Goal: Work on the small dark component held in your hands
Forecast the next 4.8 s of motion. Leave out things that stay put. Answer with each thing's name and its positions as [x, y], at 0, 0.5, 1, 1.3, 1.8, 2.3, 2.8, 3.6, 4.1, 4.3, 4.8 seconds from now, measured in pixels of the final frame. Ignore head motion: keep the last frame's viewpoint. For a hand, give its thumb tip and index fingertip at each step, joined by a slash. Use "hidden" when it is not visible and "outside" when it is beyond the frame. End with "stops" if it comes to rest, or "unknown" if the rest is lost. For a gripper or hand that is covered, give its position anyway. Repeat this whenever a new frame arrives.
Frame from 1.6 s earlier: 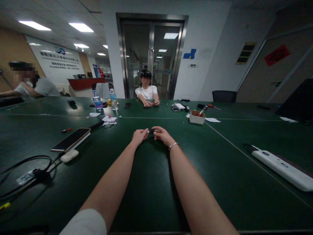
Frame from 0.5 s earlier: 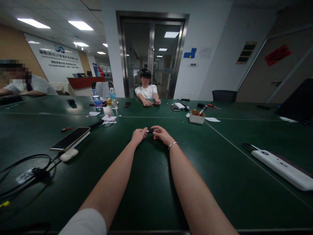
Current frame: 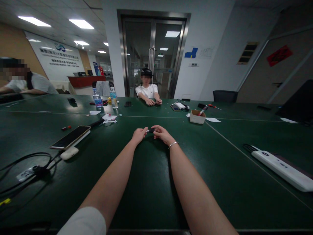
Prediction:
left hand: [147, 127]/[146, 135] [147, 127]/[146, 134] [147, 126]/[146, 134] [148, 128]/[147, 134] [149, 131]/[148, 132] [148, 128]/[147, 135] [147, 126]/[147, 134] [149, 129]/[149, 129] stops

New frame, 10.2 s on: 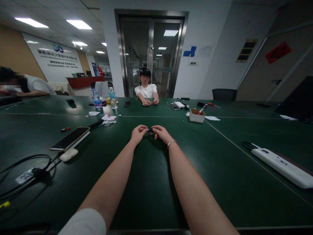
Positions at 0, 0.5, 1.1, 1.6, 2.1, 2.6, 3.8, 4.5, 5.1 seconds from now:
left hand: [148, 130]/[147, 128] [148, 129]/[148, 131] [148, 129]/[148, 131] [146, 126]/[146, 132] [147, 127]/[146, 133] [146, 127]/[145, 134] [148, 127]/[147, 130] stops

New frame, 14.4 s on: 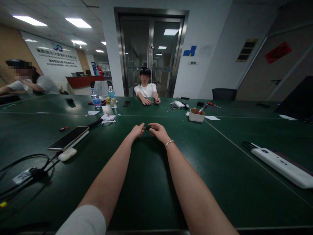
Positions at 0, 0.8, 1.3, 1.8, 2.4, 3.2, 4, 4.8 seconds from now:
left hand: [144, 123]/[142, 131] [146, 125]/[145, 131] [143, 125]/[144, 132] [145, 125]/[145, 131] [147, 127]/[147, 126] [148, 128]/[147, 127] stops

